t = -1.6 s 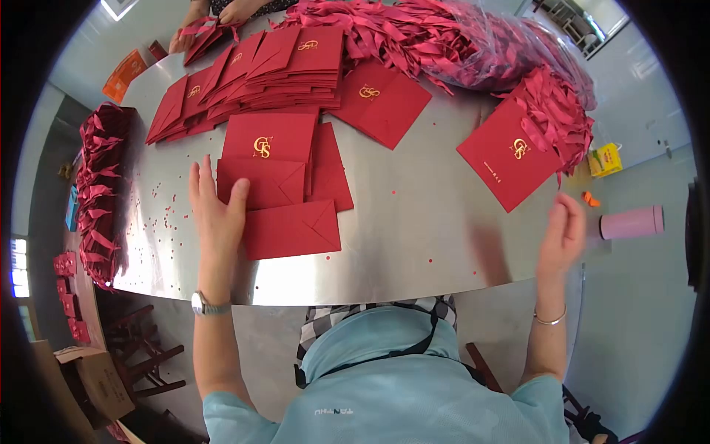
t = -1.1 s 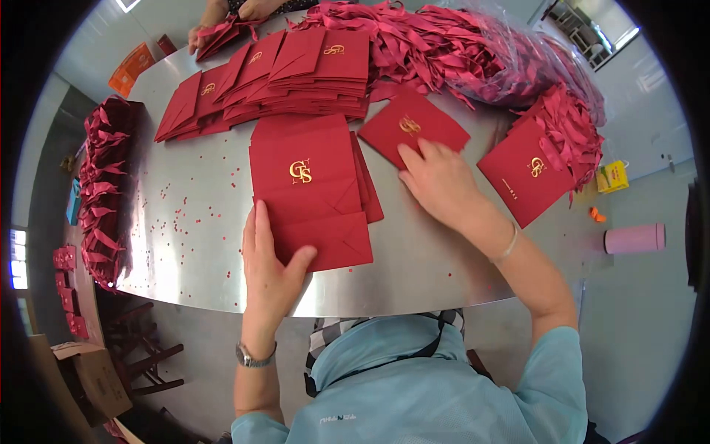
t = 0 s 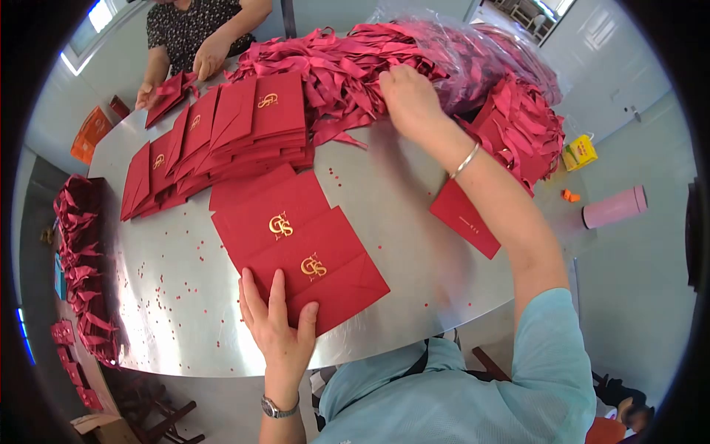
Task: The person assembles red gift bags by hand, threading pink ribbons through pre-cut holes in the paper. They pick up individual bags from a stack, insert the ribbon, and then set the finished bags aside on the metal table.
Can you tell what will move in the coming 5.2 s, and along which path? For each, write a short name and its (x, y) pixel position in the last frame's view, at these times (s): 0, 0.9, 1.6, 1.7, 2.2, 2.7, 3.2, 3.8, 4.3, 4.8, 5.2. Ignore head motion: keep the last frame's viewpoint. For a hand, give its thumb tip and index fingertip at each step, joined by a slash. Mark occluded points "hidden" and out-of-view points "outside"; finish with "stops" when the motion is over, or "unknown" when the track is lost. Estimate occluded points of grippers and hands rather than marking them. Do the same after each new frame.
red paper gift bag with gold logo: (318, 273) (317, 272) (316, 278) (316, 279) (319, 281) (318, 284) (322, 288) (317, 289) (332, 298) (337, 298) (338, 300)
bunch of pink ribbons: (390, 64) (394, 60) (390, 178) (391, 176) (383, 158) (379, 167) stops
pink ribbon: hidden hidden hidden hidden hidden (391, 262) (396, 250) (386, 263) (373, 261) (339, 259) (337, 255)
left hand: (310, 307)/(278, 274) (310, 307)/(277, 275) (306, 307)/(275, 277) (306, 306)/(275, 278) (306, 305)/(275, 278) (305, 305)/(280, 281) (306, 283)/(282, 253) (325, 250)/(314, 237) (322, 256)/(312, 242) (322, 263)/(329, 251) (325, 266)/(329, 249)
right hand: (392, 92)/(389, 82) (417, 61)/(412, 58) (399, 244)/(388, 196) (409, 254)/(402, 204) (383, 224)/(370, 203) (404, 274)/(396, 268) (361, 305)/(359, 301) (358, 312)/(354, 306) (372, 281)/(368, 272) (347, 260)/(354, 260) (346, 252)/(349, 251)

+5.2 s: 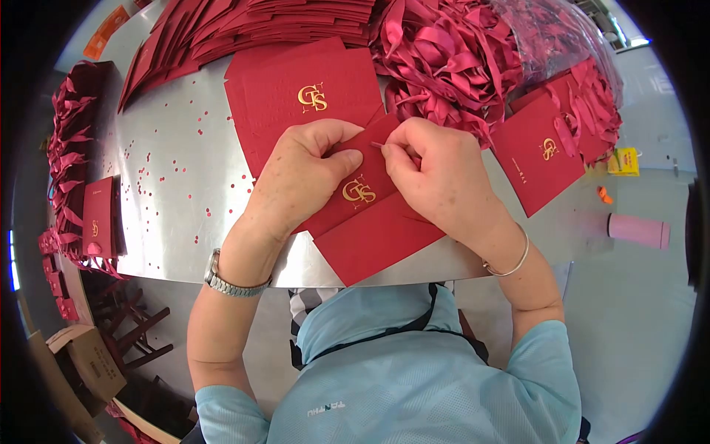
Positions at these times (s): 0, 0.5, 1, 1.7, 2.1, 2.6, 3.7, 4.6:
red paper gift bag with gold logo: (365, 203) (366, 206) (367, 209) (368, 228) (365, 247) (350, 244) (321, 244) (334, 238)
pink ribbon: (379, 145) (385, 150) (372, 146) (369, 171) (386, 191) (347, 167) (364, 193) (284, 200)
left hand: (359, 156)/(369, 139) (365, 157)/(368, 143) (363, 158)/(363, 140) (362, 181)/(366, 172) (368, 185)/(380, 179) (310, 148)/(313, 144) (263, 223)/(249, 212) (281, 217)/(269, 206)
right hand: (392, 145)/(396, 145) (391, 155)/(398, 155) (387, 151)/(392, 146) (373, 175)/(389, 152) (372, 213)/(398, 183) (395, 202)/(392, 177) (477, 209)/(473, 201) (381, 272)/(373, 263)

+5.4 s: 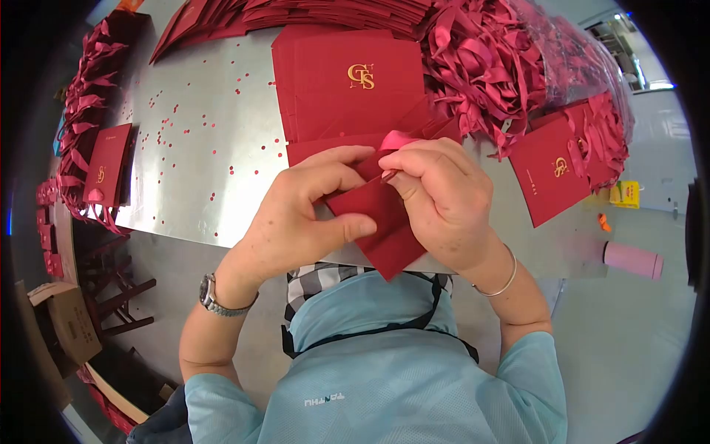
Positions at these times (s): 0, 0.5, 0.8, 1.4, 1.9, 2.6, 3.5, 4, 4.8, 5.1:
red paper gift bag with gold logo: (388, 211) (401, 205) (399, 194) (404, 157) (401, 145) (398, 159) (394, 205) (390, 211) (390, 206) (397, 199)
pink ribbon: (396, 142) (399, 138) (397, 137) (419, 119) (410, 110) (387, 107) (404, 135) (402, 140) (389, 120) (409, 116)
left hand: (369, 217)/(363, 191) (365, 190)/(366, 182) (362, 192)/(361, 179) (351, 193)/(359, 168) (346, 208)/(368, 163) (346, 171)/(352, 161) (352, 160)/(359, 158) (352, 162)/(362, 159) (357, 164)/(361, 157) (365, 173)/(373, 151)
right hand: (388, 176)/(393, 161) (407, 178)/(411, 151) (386, 192)/(386, 187) (387, 185)/(388, 182) (386, 191)/(394, 197) (387, 170)/(389, 166) (395, 174)/(396, 167) (382, 183)/(385, 177) (377, 165)/(380, 162) (379, 176)/(394, 151)

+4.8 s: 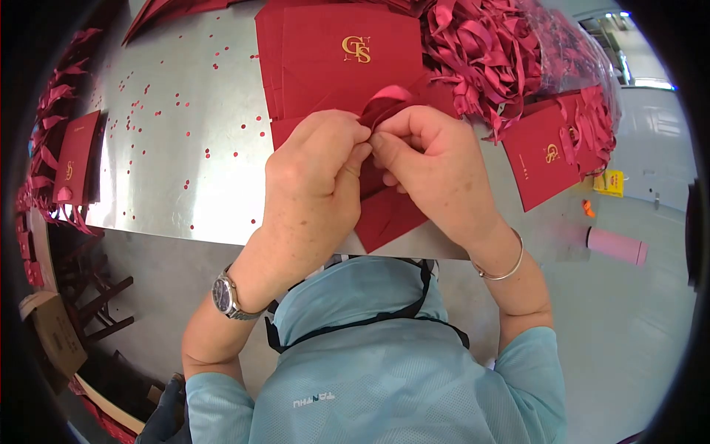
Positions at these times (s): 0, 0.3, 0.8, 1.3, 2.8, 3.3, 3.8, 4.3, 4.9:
red paper gift bag with gold logo: (390, 189) (403, 182) (411, 188) (409, 202) (431, 208) (404, 150) (371, 169) (369, 166) (369, 173)
pink ribbon: (388, 95) (414, 92) (423, 111) (369, 167) (393, 163) (345, 59) (359, 61) (364, 52) (363, 53)
pink ribbon: hidden hidden hidden hidden hidden hidden (478, 104) (569, 162) (483, 181)
left hand: (356, 143)/(361, 134) (371, 151)/(380, 127) (356, 168)/(368, 163) (274, 120)/(284, 111) (363, 202)/(365, 183) (323, 157)/(297, 87) (325, 159)/(347, 130) (352, 113)/(360, 79) (362, 115)/(360, 88)
right hand: (377, 144)/(379, 141) (382, 155)/(399, 128) (380, 184)/(403, 154) (379, 206)/(418, 182) (455, 206)/(472, 157) (362, 249)/(353, 215) (490, 138)/(488, 124) (603, 189)/(607, 165) (529, 125)/(511, 96)

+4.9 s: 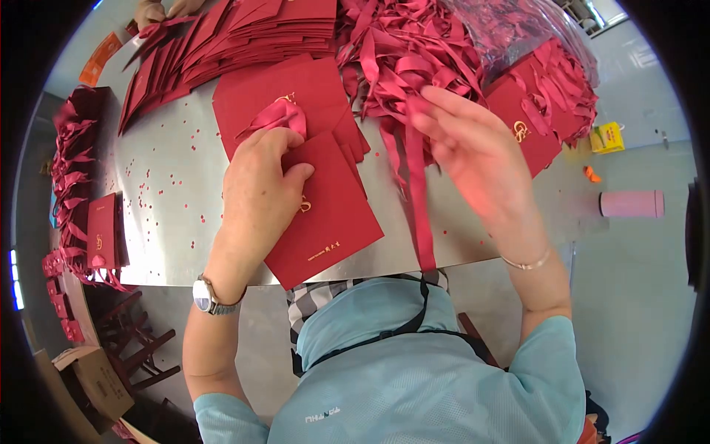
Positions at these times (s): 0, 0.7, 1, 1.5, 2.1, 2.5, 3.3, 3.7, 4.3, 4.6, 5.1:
red paper gift bag with gold logo: (316, 211) (320, 209) (316, 212) (307, 229) (306, 234) (304, 233) (304, 225) (303, 227) (305, 224) (307, 221) (303, 233)
pink ribbon: (277, 117) (280, 115) (277, 117) (273, 124) (272, 129) (270, 128) (254, 131) (255, 131) (254, 132) (254, 131) (236, 141)
pink ribbon: (419, 189) (385, 202) (385, 206) (368, 260) (368, 264) (362, 265) (363, 257) (359, 259) (353, 259) (359, 261) (369, 259)
left hand: (299, 164)/(291, 142) (302, 169)/(293, 148) (299, 174)/(288, 154) (300, 185)/(297, 171) (289, 187)/(294, 180) (286, 186)/(295, 175) (279, 179)/(286, 165) (277, 183)/(287, 169) (277, 183)/(289, 170) (282, 183)/(290, 171) (269, 183)/(283, 176)
right hand: (445, 116)/(428, 94) (371, 120)/(383, 117) (362, 121)/(370, 115) (323, 191)/(321, 182) (322, 191)/(326, 189) (316, 188)/(328, 194) (303, 179)/(318, 180) (300, 180)/(308, 181) (294, 177)/(304, 178) (304, 176)/(306, 178) (292, 181)/(303, 175)

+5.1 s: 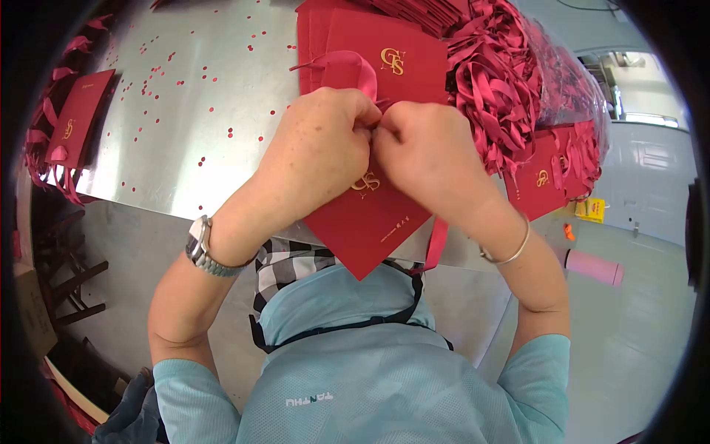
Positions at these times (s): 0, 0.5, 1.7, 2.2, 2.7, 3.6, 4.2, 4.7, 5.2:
red paper gift bag with gold logo: (372, 194) (402, 199) (393, 220) (394, 224) (436, 178) (462, 197) (445, 190) (437, 143) (438, 152)
pink ribbon: (355, 62) (380, 65) (406, 94) (408, 108) (468, 85) (441, 129) (429, 117) (469, 75) (461, 76)
pink ribbon: (436, 242) (459, 253) (405, 163) (410, 162) (468, 165) (500, 210) (473, 226) (475, 167) (468, 161)
left hand: (362, 126)/(373, 125) (396, 128)/(407, 121) (303, 106)/(327, 60) (342, 198)/(344, 186) (379, 138)/(383, 124) (421, 169)/(446, 158) (421, 174)/(427, 152) (407, 112)/(394, 106) (400, 120)/(394, 121)
right hand: (382, 135)/(391, 135) (413, 153)/(428, 124) (416, 182)/(430, 154) (442, 230)/(435, 216) (468, 234)/(477, 230) (472, 148)/(457, 137) (427, 136)/(431, 126) (469, 230)/(460, 220) (454, 231)/(459, 228)

